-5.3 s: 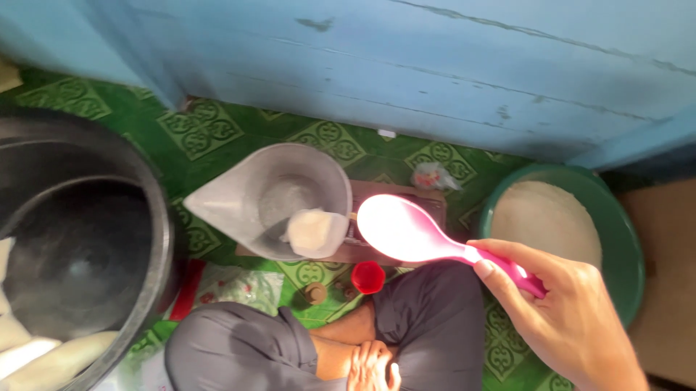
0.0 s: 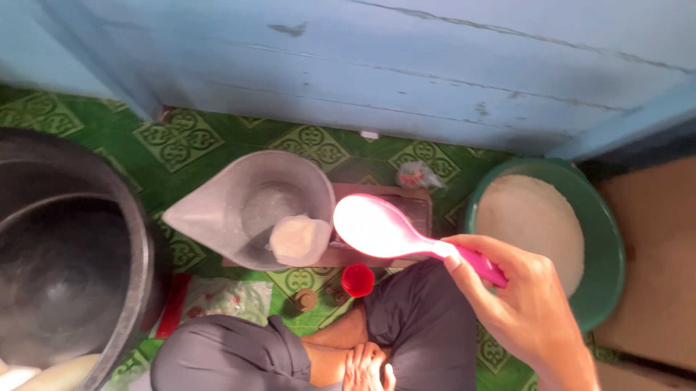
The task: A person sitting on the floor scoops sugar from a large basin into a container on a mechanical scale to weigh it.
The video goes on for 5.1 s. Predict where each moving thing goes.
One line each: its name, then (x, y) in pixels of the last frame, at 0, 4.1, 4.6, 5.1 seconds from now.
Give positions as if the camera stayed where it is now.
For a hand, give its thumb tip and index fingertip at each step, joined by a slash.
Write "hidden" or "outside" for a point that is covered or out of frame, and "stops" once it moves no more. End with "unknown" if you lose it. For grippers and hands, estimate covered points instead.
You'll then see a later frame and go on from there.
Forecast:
pink plastic spoon: (400, 236) (327, 247) (318, 237) (314, 238)
right hand: (451, 259)/(444, 253) (366, 252)/(357, 246) (348, 234)/(358, 248) (342, 230)/(362, 252)

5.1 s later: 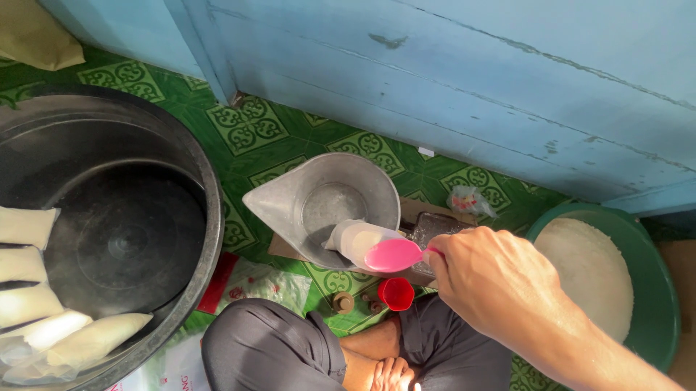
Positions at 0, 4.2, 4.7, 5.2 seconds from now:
pink plastic spoon: (405, 255) (488, 292) (409, 256) (403, 254)
left hand: (421, 381)/(407, 379) (436, 386)/(423, 379) unknown
right hand: (438, 254)/(450, 278) (548, 319)/(524, 300) (460, 268)/(444, 256) (442, 262)/(448, 277)

